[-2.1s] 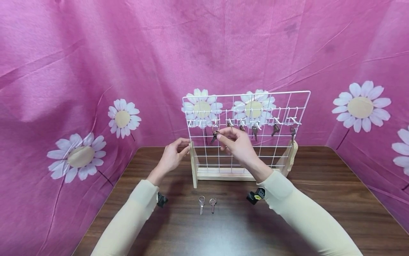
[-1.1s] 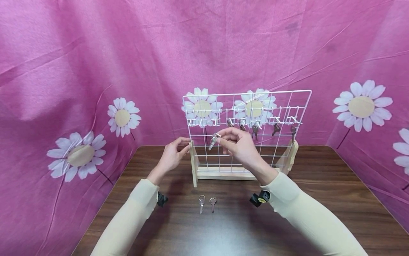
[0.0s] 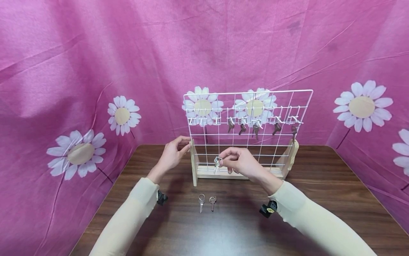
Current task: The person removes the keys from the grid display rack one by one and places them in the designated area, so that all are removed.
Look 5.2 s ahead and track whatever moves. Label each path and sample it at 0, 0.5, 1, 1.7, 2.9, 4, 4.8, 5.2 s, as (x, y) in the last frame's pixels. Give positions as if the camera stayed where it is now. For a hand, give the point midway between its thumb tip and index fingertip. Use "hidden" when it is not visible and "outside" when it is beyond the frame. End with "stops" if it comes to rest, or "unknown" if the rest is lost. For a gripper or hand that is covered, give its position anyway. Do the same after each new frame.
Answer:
silver round-headed key with ring: (217, 164) (219, 173) (219, 183) (221, 196) (222, 203) stops
right hand: (224, 161) (225, 171) (225, 181) (227, 195) (230, 202) (232, 195) (230, 183) (231, 173)

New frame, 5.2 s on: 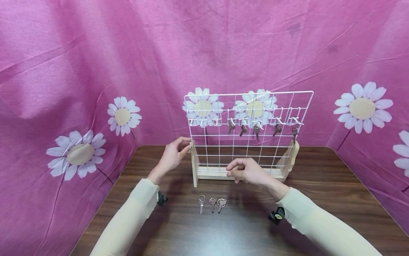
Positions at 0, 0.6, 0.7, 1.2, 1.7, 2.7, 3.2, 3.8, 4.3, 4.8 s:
right hand: (232, 174) (233, 165) (233, 164) (234, 158) (234, 149) (237, 134) stops

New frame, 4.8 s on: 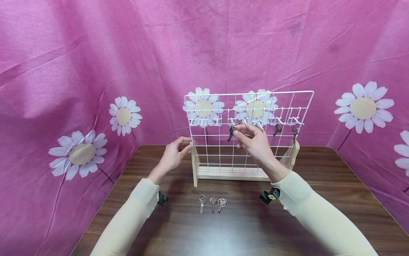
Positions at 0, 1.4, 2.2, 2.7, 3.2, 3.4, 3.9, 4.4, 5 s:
silver square-headed key with ring: (231, 133) (231, 147) (228, 167) (228, 176) (230, 187) (231, 190) (231, 199) (233, 205) (233, 206)
right hand: (238, 131) (238, 145) (235, 164) (235, 173) (237, 184) (238, 189) (238, 198) (239, 204) (241, 205)

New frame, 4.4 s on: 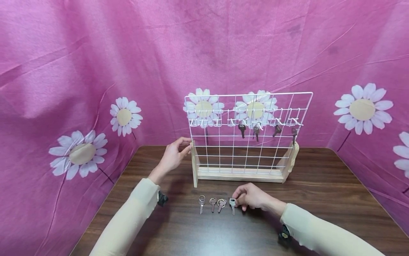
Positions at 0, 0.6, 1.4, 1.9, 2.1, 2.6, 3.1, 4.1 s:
right hand: (239, 204) (240, 205) (240, 199) (239, 191) (240, 187) (240, 176) (240, 167) (247, 144)

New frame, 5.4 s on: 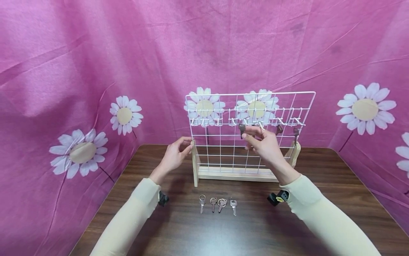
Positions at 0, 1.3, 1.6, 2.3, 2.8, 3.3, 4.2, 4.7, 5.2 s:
silver square-headed key with ring: (242, 130) (244, 136) (244, 138) (243, 140) (241, 151) (240, 161) (241, 171) (244, 179) (243, 189)
right hand: (248, 132) (250, 133) (250, 135) (251, 138) (248, 149) (246, 158) (248, 168) (250, 177) (249, 187)

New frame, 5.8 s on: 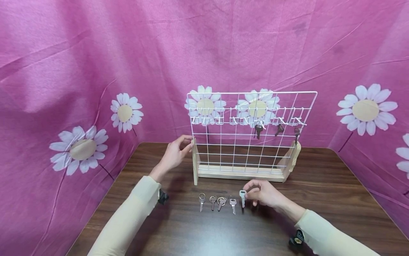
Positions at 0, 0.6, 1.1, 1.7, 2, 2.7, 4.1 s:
silver square-headed key with ring: (243, 197) (244, 204) stops
right hand: (250, 197) (251, 203) (249, 202) (251, 202) (251, 201) (254, 196) (260, 162)

